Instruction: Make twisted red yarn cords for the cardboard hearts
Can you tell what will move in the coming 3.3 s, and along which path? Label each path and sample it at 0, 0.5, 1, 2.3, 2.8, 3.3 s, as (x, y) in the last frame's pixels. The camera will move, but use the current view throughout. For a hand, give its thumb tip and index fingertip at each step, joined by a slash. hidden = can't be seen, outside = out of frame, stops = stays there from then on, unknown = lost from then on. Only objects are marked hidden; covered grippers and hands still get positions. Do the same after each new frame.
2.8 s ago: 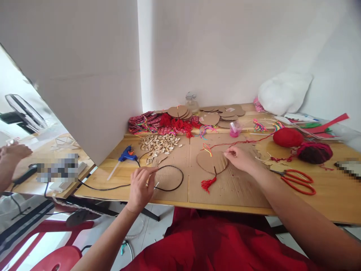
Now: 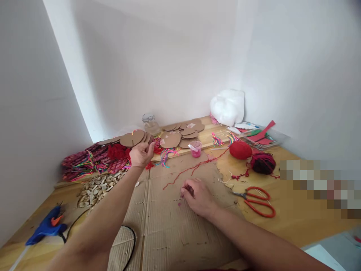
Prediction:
left hand: (152, 144)/(146, 153) (171, 159)/(167, 165) (163, 171)/(159, 178) (162, 173)/(160, 180) (162, 167)/(159, 169) (164, 143)/(157, 141)
right hand: (184, 189)/(184, 193) (182, 187)/(184, 193) (180, 185)/(185, 189) (178, 186)/(184, 191) (178, 179)/(184, 186) (178, 181)/(183, 189)

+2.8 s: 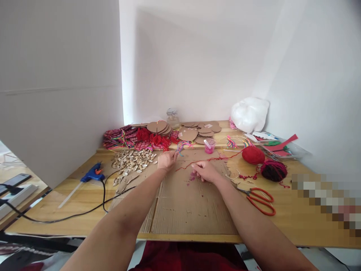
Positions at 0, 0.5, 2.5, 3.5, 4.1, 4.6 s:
large cardboard heart: (188, 135) (189, 134) (178, 129) (189, 157) (180, 165) (180, 165)
left hand: (178, 154)/(175, 155) (183, 136)/(177, 133) (178, 126)/(176, 127) (189, 159)/(186, 152) (184, 141)/(182, 141) (194, 137)/(188, 132)
right hand: (190, 166)/(194, 173) (190, 167)/(193, 175) (192, 163)/(192, 161) (197, 157)/(195, 159) (193, 166)/(193, 169) (192, 170)/(191, 172)

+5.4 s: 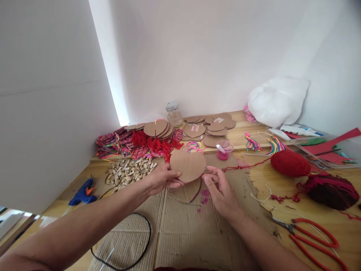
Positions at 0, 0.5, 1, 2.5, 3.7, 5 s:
large cardboard heart: (188, 165) (184, 183) (185, 187) (185, 187) hidden hidden
large cardboard heart: (193, 130) (193, 130) (198, 130) (188, 182) stops
left hand: (182, 173)/(181, 170) (170, 158)/(162, 165) (202, 137)/(196, 129) (194, 145)/(194, 128) (189, 131)/(190, 125) (182, 125)/(187, 117)
right hand: (207, 177)/(207, 169) (204, 183)/(201, 180) (202, 185)/(199, 187) (203, 183)/(200, 175) (202, 186)/(198, 183) (203, 186)/(198, 184)

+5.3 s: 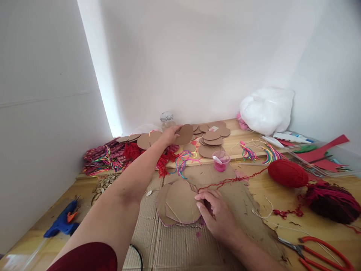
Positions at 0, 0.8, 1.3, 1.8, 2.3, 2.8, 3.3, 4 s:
plain cardboard heart: (183, 135) (184, 138) (187, 148) (192, 148) (186, 149) stops
left hand: (177, 135)/(182, 124) (178, 137)/(179, 131) (182, 141)/(181, 138) (195, 157)/(193, 140) (194, 138)/(192, 135) (188, 137)/(185, 136) (191, 135)/(188, 134) (185, 136)/(182, 133)

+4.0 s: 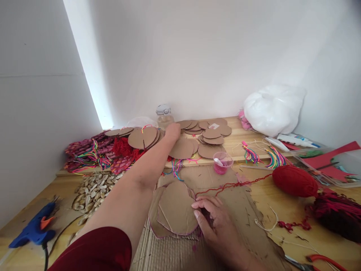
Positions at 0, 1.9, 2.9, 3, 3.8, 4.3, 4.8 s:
left hand: (183, 133)/(181, 129) (203, 139)/(200, 136) (197, 135)/(196, 135) (196, 131)/(194, 130) (185, 130)/(183, 127) (191, 132)/(190, 131) unknown

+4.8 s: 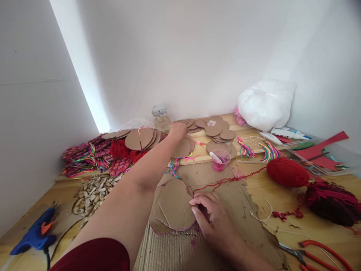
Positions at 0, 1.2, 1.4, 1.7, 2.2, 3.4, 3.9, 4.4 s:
small cardboard heart: hidden (184, 136) (191, 140) (217, 139) (221, 145) stops
stack of cardboard hearts: hidden hidden hidden hidden (183, 148) hidden (186, 143) (182, 138)

